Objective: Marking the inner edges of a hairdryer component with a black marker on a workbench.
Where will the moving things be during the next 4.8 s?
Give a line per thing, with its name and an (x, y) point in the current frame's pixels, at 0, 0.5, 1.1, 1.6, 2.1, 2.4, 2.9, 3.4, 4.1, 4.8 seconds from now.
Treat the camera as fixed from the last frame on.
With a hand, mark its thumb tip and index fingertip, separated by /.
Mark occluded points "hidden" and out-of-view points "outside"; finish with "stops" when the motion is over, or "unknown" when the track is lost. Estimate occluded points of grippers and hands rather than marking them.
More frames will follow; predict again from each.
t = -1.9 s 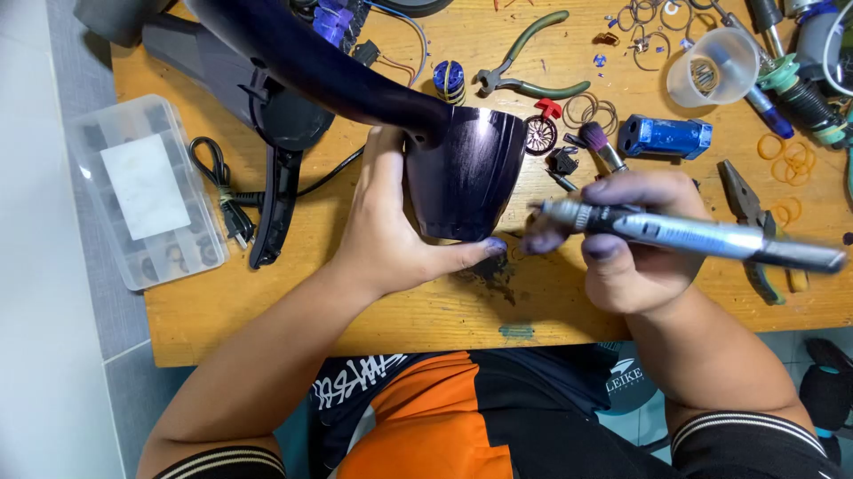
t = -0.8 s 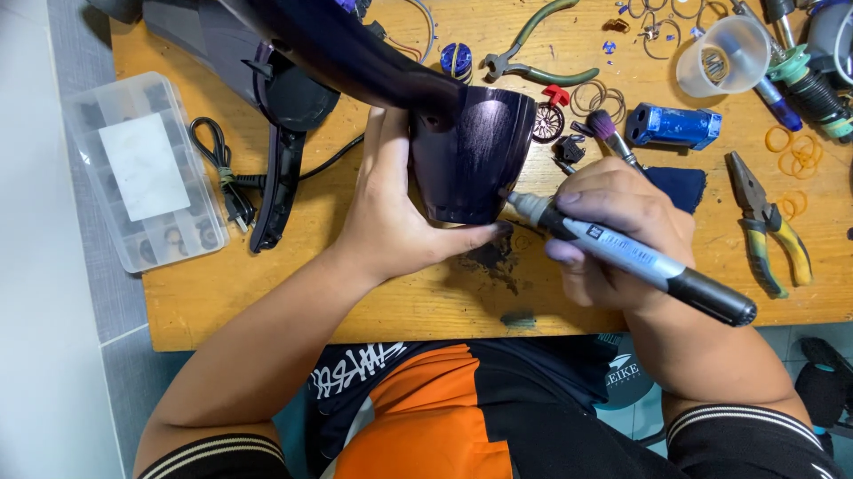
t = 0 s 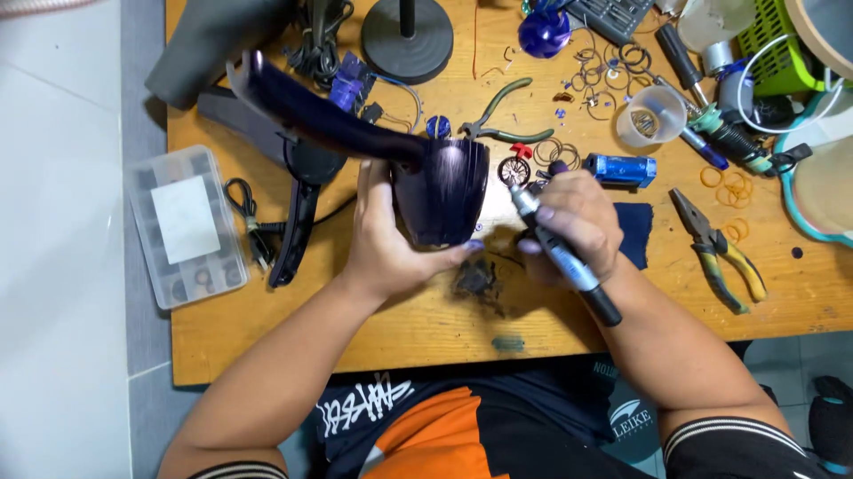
dark purple hairdryer casing half with handle: (432, 174) (434, 173) (441, 179) (442, 176) (436, 179) (444, 198) (439, 187) (437, 180) (442, 180) (445, 182)
black and pale blue marker: (565, 257) (572, 245) (577, 255) (605, 249) (599, 246) (593, 244) (586, 247) (604, 229) (581, 262) (569, 277)
left hand: (475, 247)/(403, 149) (476, 249)/(404, 147) (481, 256)/(411, 150) (480, 250)/(410, 150) (478, 253)/(404, 150) (480, 269)/(408, 147) (478, 259)/(403, 132) (484, 251)/(410, 143) (480, 259)/(411, 145) (478, 255)/(412, 153)
right hand: (526, 245)/(544, 220) (534, 236)/(549, 207) (538, 240)/(549, 220) (567, 237)/(590, 213) (553, 239)/(576, 203) (550, 243)/(572, 206) (544, 240)/(561, 205) (560, 224)/(562, 191) (524, 265)/(536, 229) (512, 267)/(523, 243)

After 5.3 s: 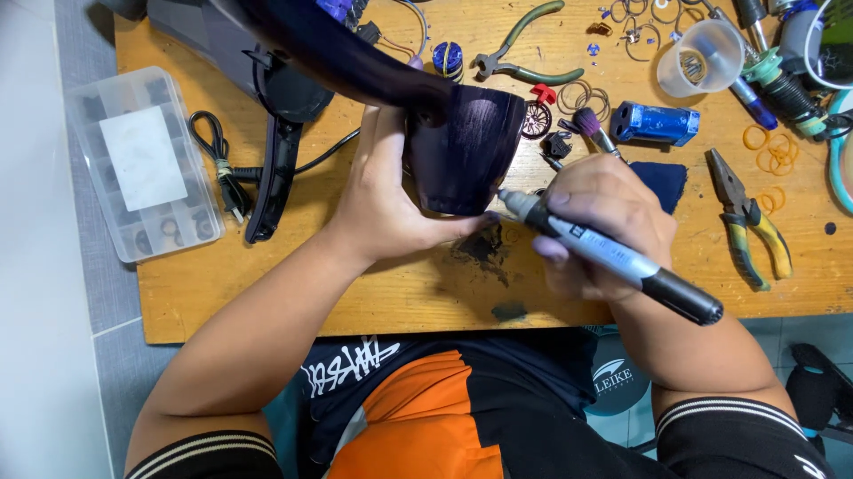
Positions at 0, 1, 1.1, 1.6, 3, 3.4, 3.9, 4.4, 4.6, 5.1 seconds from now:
dark purple hairdryer casing half with handle: (453, 128) (459, 151) (459, 152) (460, 156) (457, 156) (458, 141) (461, 148) (456, 139) (462, 145) (472, 155)
black and pale blue marker: (609, 254) (613, 252) (635, 231) (628, 244) (620, 245) (623, 243) (629, 231) (657, 230) (677, 197) (660, 214)
left hand: (484, 218)/(419, 92) (480, 236)/(445, 101) (483, 237)/(449, 98) (472, 245)/(457, 100) (475, 241)/(455, 97) (479, 229)/(447, 85) (477, 241)/(437, 84) (478, 235)/(430, 77) (482, 232)/(443, 93) (486, 245)/(450, 97)
right hand: (542, 238)/(555, 206) (542, 231)/(555, 209) (566, 205)/(580, 182) (559, 225)/(572, 192) (552, 225)/(565, 193) (561, 242)/(585, 191) (566, 227)/(596, 178) (593, 218)/(623, 175) (630, 180)/(658, 142) (612, 194)/(651, 160)

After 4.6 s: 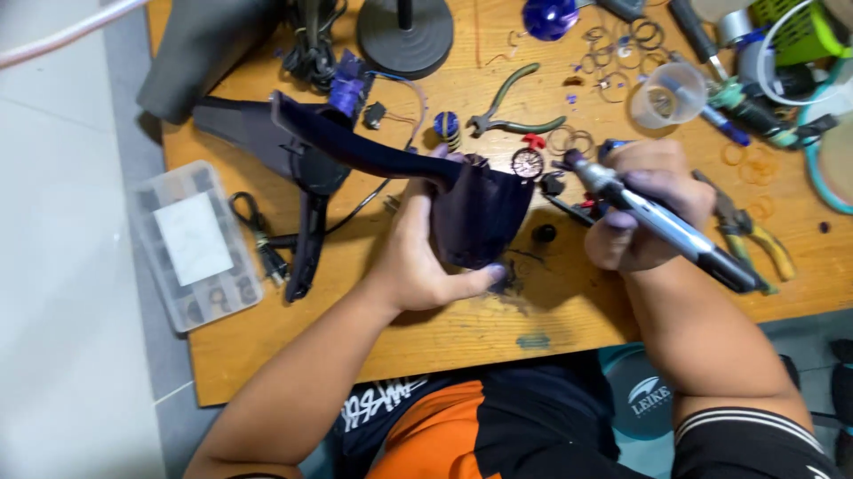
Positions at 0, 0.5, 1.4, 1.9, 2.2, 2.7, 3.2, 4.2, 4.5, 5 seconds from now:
dark purple hairdryer casing half with handle: (469, 197) (479, 204) (469, 200) (468, 203) (470, 202) (468, 202) (465, 199) (466, 195) (464, 192) (462, 180)
black and pale blue marker: (661, 224) (650, 239) (649, 244) (628, 254) (646, 255) (626, 263) (629, 250) (618, 246) (612, 250) (615, 240)
right hand: (619, 213)/(637, 179) (606, 226)/(634, 194) (594, 239)/(604, 203) (566, 249)/(580, 217) (573, 247)/(586, 217) (565, 261)/(573, 225) (567, 246)/(582, 213) (558, 239)/(567, 208) (553, 245)/(561, 216) (556, 241)/(558, 210)

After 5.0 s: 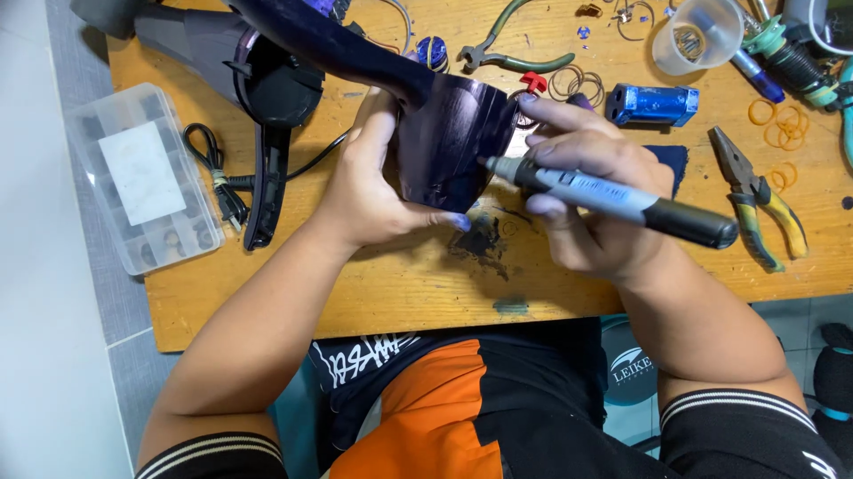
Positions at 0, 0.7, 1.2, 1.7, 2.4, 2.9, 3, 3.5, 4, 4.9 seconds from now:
black and pale blue marker: (606, 198) (579, 247) (575, 251) (581, 253) (564, 256) (575, 249) (581, 253) (578, 260) (575, 256) (573, 245)
left hand: (464, 221)/(422, 100) (465, 194)/(428, 96) (472, 199)/(435, 101) (467, 198)/(434, 100) (464, 193)/(424, 73) (476, 205)/(428, 113) (477, 208)/(429, 110) (461, 200)/(419, 76) (467, 199)/(428, 74) (460, 225)/(418, 61)
right hand: (538, 197)/(545, 159) (509, 236)/(516, 201) (509, 230)/(519, 212) (515, 235)/(523, 212) (497, 246)/(507, 213) (523, 274)/(515, 213) (515, 262)/(516, 213) (524, 280)/(516, 221) (539, 283)/(515, 220) (514, 249)/(512, 209)

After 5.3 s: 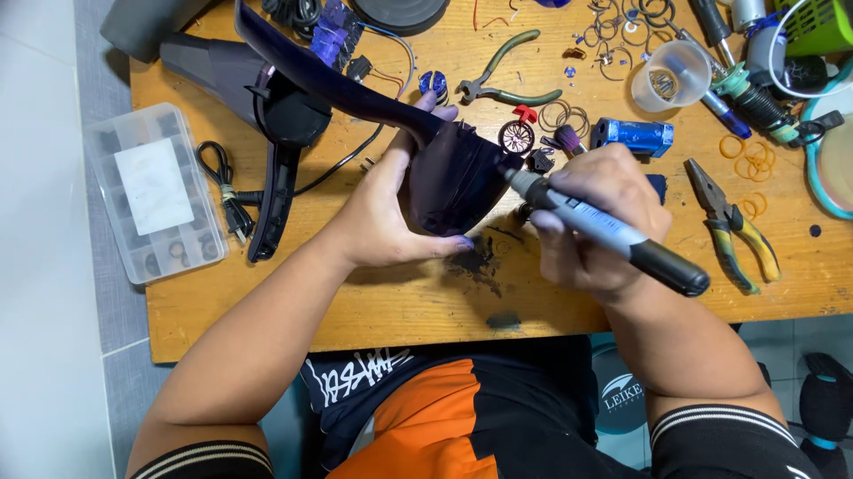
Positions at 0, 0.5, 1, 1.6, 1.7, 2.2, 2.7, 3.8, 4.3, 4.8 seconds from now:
black and pale blue marker: (604, 230) (590, 244) (592, 239) (617, 226) (636, 222) (620, 225) (597, 245) (584, 259) (607, 236) (600, 251)
left hand: (465, 245)/(437, 101) (468, 245)/(446, 115) (466, 249)/(447, 112) (453, 249)/(447, 119) (451, 249)/(438, 109) (449, 247)/(438, 113) (449, 247)/(437, 119) (460, 251)/(447, 128) (461, 253)/(445, 126) (463, 250)/(447, 120)
right hand: (538, 224)/(551, 187) (528, 223)/(541, 209) (526, 221)/(538, 209) (555, 205)/(564, 182) (570, 209)/(586, 175) (559, 205)/(568, 181) (531, 233)/(543, 199) (524, 249)/(530, 217) (542, 233)/(553, 197) (532, 248)/(540, 217)

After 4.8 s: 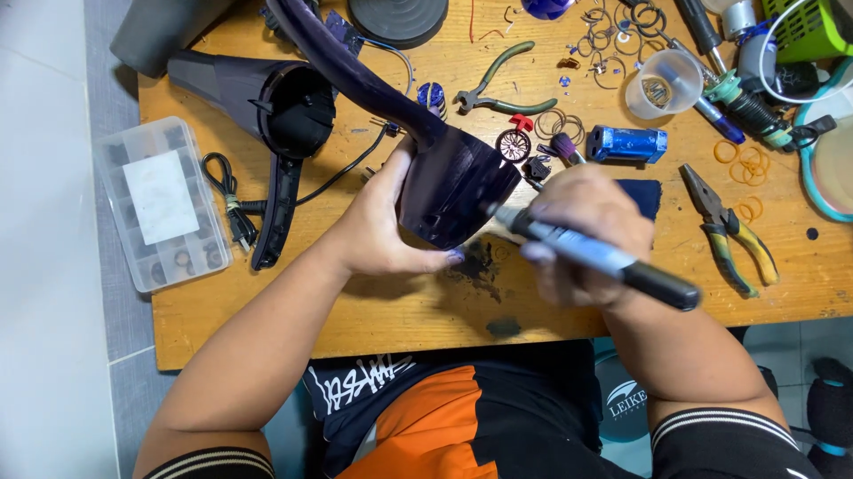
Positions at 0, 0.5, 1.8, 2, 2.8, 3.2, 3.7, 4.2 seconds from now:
dark purple hairdryer casing half with handle: (446, 165) (446, 162) (441, 153) (443, 153) (438, 145) (441, 153) (446, 160) (447, 157)
black and pale blue marker: (594, 255) (579, 259) (594, 261) (594, 252) (623, 210) (602, 228) (586, 259) (593, 252)
left hand: (462, 257)/(445, 130) (460, 253)/(441, 126) (463, 249)/(427, 115) (463, 250)/(429, 115) (463, 239)/(429, 130) (469, 243)/(424, 114) (468, 245)/(427, 135) (476, 250)/(429, 130)
right hand: (529, 254)/(537, 223) (518, 256)/(520, 231) (529, 251)/(542, 216) (536, 243)/(546, 207) (564, 214)/(558, 180) (549, 226)/(561, 189) (525, 259)/(536, 223) (537, 245)/(543, 215)

